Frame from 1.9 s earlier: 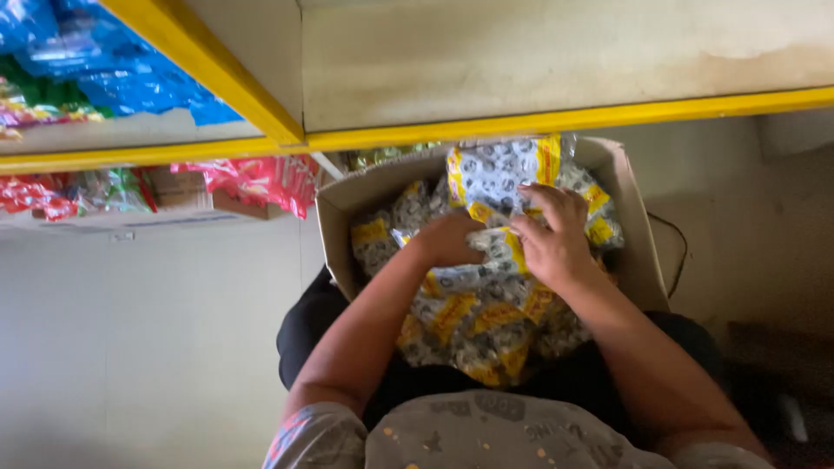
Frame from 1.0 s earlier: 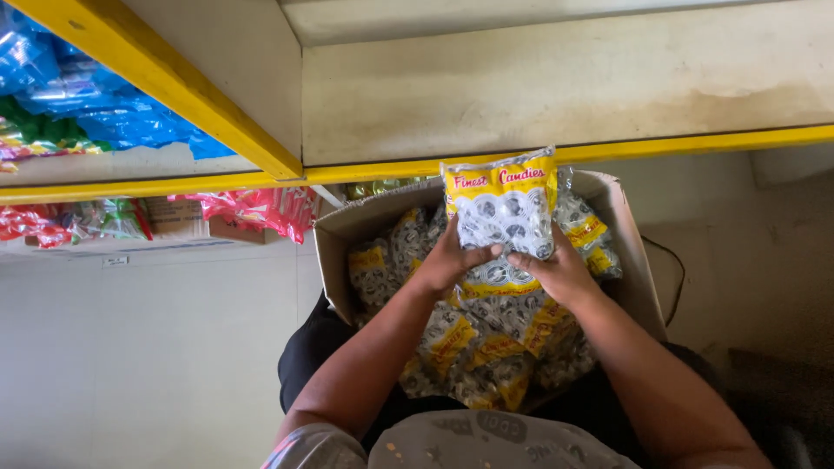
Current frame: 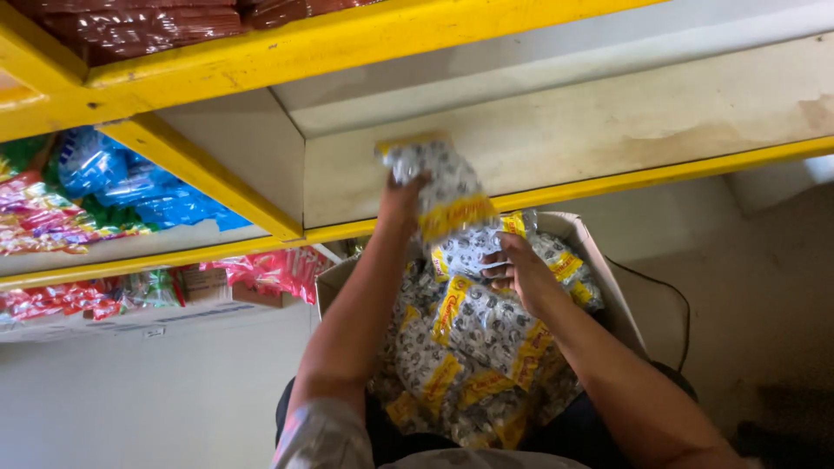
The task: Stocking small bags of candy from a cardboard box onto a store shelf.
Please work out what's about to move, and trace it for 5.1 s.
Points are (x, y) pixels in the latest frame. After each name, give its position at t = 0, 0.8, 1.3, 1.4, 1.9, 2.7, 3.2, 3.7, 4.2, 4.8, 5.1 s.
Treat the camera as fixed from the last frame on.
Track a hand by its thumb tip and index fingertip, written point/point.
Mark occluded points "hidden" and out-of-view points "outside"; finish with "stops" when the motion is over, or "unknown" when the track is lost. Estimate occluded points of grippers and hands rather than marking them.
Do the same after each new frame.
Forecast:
yellow-trimmed candy bag: (437, 186) (432, 132) stops
yellow-trimmed candy bag: (490, 328) (478, 298) (473, 296) (470, 301) (483, 301) (466, 277) (476, 270) (477, 260) (471, 291) (472, 268) (469, 268)
left hand: (428, 173)/(413, 160) (472, 143)/(447, 110) (461, 157)/(442, 123) (453, 190)/(442, 147) (460, 300)/(430, 267) (425, 246)/(417, 235) (477, 289)/(474, 270) (471, 288)/(461, 265) (462, 295)/(467, 286) (412, 261)/(451, 251) (457, 281)/(445, 250)
right hand: (507, 244)/(495, 236) (475, 299)/(480, 271) (474, 293)/(487, 256) (473, 296)/(485, 256) (473, 295)/(484, 256) (475, 268)/(474, 237) (492, 258)/(489, 234) (525, 241)/(505, 238) (500, 271)/(485, 263) (498, 278)/(486, 233) (486, 276)/(483, 239)

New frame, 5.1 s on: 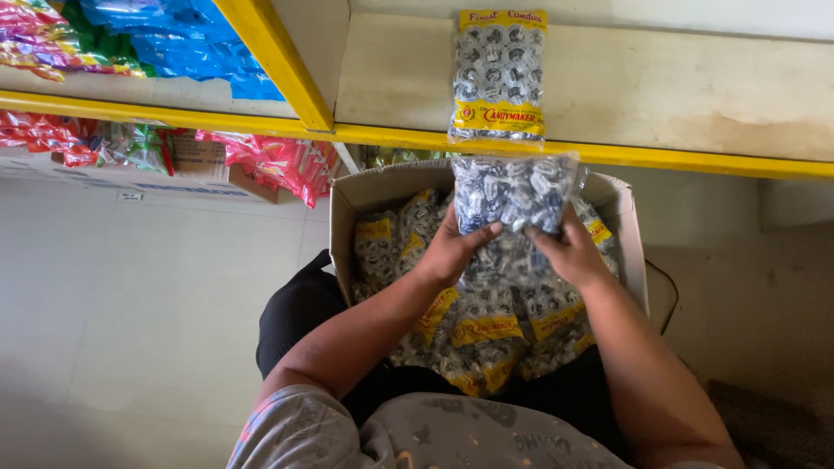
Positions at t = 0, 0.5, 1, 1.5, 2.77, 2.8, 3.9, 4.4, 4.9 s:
yellow-trimmed candy bag: (512, 219) (533, 189) (557, 151) (580, 70) (595, 43) stops
yellow-trimmed candy bag: (524, 175) (524, 175) (524, 175) (524, 175) (526, 160) (527, 161) (545, 139) (441, 59) (429, 38)
left hand: (497, 230)/(487, 195) (524, 231)/(528, 187) (558, 126)/(553, 107) (574, 48)/(559, 13) (500, 188)/(501, 140) (500, 190)/(498, 137) (525, 148)/(500, 120) (429, 67)/(387, 25) (416, 35)/outside
right hand: (529, 231)/(533, 192) (527, 209)/(528, 190) (592, 166)/(573, 162) (590, 146)/(610, 127) (530, 170)/(539, 166) (530, 170)/(539, 164) (546, 170)/(545, 136) (548, 164)/(539, 142) (540, 168)/(536, 147)

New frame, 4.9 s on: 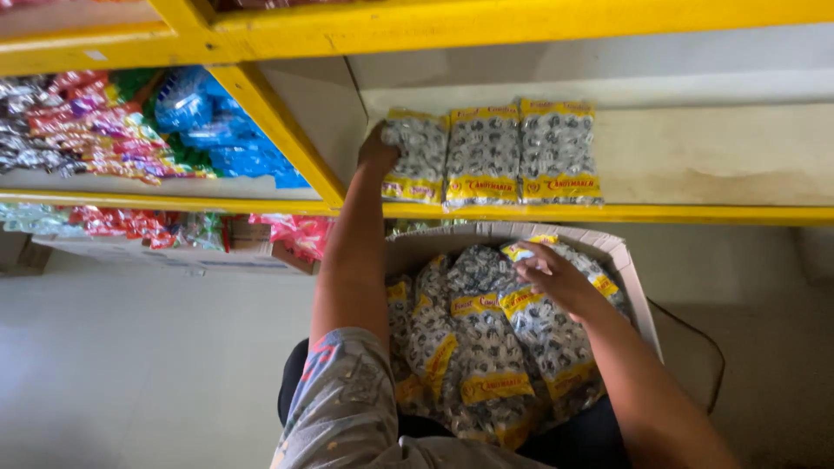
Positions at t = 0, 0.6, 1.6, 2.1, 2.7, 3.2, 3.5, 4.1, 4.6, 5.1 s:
yellow-trimmed candy bag: (550, 341) (550, 341) (544, 347) (513, 289) (507, 251) (553, 190) (583, 139) (578, 143) (574, 142) (576, 154)
left hand: (407, 151)/(388, 119) (445, 147)/(437, 123) (490, 325)/(481, 295) (527, 315)/(504, 279) (489, 239)/(484, 224) (544, 181)/(527, 159) (575, 132)/(558, 106) (585, 137)/(558, 102) (566, 173)/(563, 141) (494, 319)/(498, 288)
right hand: (521, 269)/(519, 246) (510, 303)/(509, 277) (529, 302)/(518, 294) (510, 287)/(513, 280) (519, 292)/(527, 239) (584, 238)/(602, 216) (619, 231)/(632, 212) (615, 227)/(626, 209) (579, 237)/(584, 222) (546, 287)/(558, 271)

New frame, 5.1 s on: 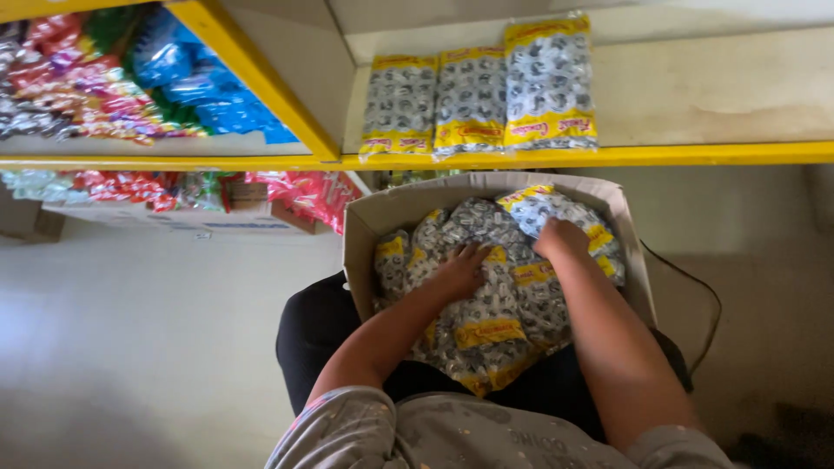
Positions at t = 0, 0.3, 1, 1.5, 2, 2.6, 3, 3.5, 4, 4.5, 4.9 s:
yellow-trimmed candy bag: (554, 219) (549, 221) (453, 247) (455, 252) (462, 258) (496, 232) (489, 238) (478, 109) (484, 115) stops
left hand: (482, 278)/(486, 248) (470, 284)/(468, 254) (478, 254)/(466, 232) (468, 232)/(470, 230) (465, 233)/(461, 208) (484, 279)/(476, 226) (482, 266)/(482, 222) (470, 104)/(458, 77) (417, 157)/(412, 148) (330, 320)/(337, 320) (337, 355)/(345, 353)
right hand: (536, 246)/(549, 231) (547, 236)/(550, 236) (510, 247)/(497, 254) (487, 273)/(496, 234) (481, 285)/(486, 254) (511, 256)/(514, 226) (503, 261)/(503, 228) (511, 238)/(547, 183) (491, 275)/(495, 225) (522, 297)/(514, 279) (546, 309)/(538, 289)

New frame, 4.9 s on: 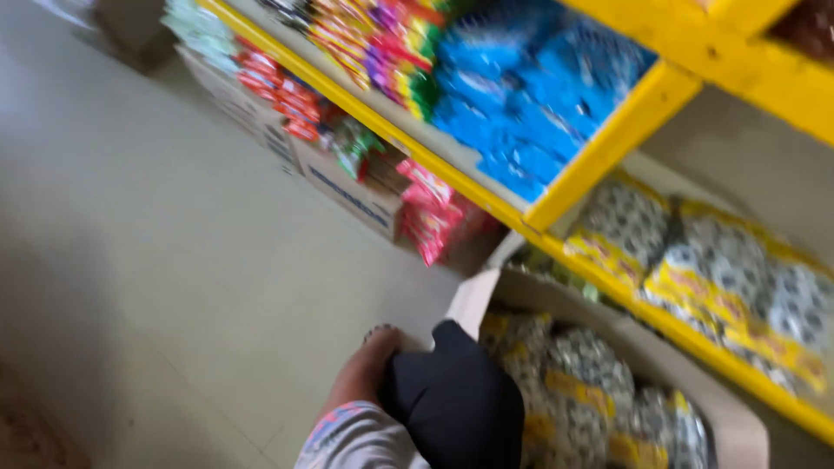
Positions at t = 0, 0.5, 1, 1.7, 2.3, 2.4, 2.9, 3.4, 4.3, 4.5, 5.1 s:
yellow-trimmed candy bag: (577, 423) (577, 423) (577, 423) (577, 423) (577, 423) (577, 423) outside outside (769, 426) (697, 305) (685, 279)
left hand: (375, 375)/(379, 375) (409, 380)/(412, 380) (412, 351)/(409, 357) (417, 347)/(413, 354) (406, 353)/(401, 343) (409, 349)/(400, 344) (388, 289)/(382, 291) (661, 385)/(660, 374) (710, 386)/(705, 350) (670, 275)/(661, 244) (716, 262)/(706, 220)
right hand: outside/(594, 448) outside outside outside outside/(617, 461) outside/(616, 460) (587, 457)/(614, 454) (599, 463)/(612, 445) outside/(744, 460) outside/(705, 450) outside/(671, 448)

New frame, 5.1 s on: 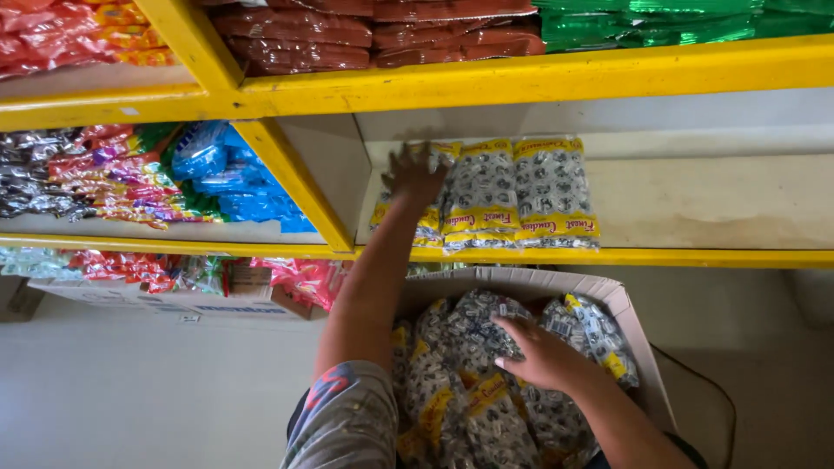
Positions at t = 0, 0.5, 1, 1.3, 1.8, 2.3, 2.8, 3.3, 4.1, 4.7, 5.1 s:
yellow-trimmed candy bag: (414, 193) (415, 186) (423, 175) (419, 182) stops
yellow-trimmed candy bag: (429, 384) (429, 384) (429, 384) (429, 384) (438, 386) (459, 328) (503, 303) (505, 316) (482, 284) (555, 162) (546, 176)
left hand: (448, 164)/(426, 140) (451, 173)/(446, 151) (456, 189)/(435, 162) (444, 210)/(429, 182) (448, 410)/(471, 367) (441, 333)/(467, 317) (518, 392)/(522, 357) (506, 332)/(488, 300) (480, 288)/(472, 264) (552, 139)/(537, 142) (540, 164)/(520, 156)
right hand: (498, 365)/(495, 317) (494, 362)/(488, 318) (496, 357)/(490, 315) (497, 355)/(490, 313) (494, 351)/(489, 314) (485, 317)/(478, 322) (521, 288)/(506, 281) (528, 312)/(515, 284) (525, 294)/(524, 267) (578, 277)/(588, 255) (576, 275)/(586, 252)

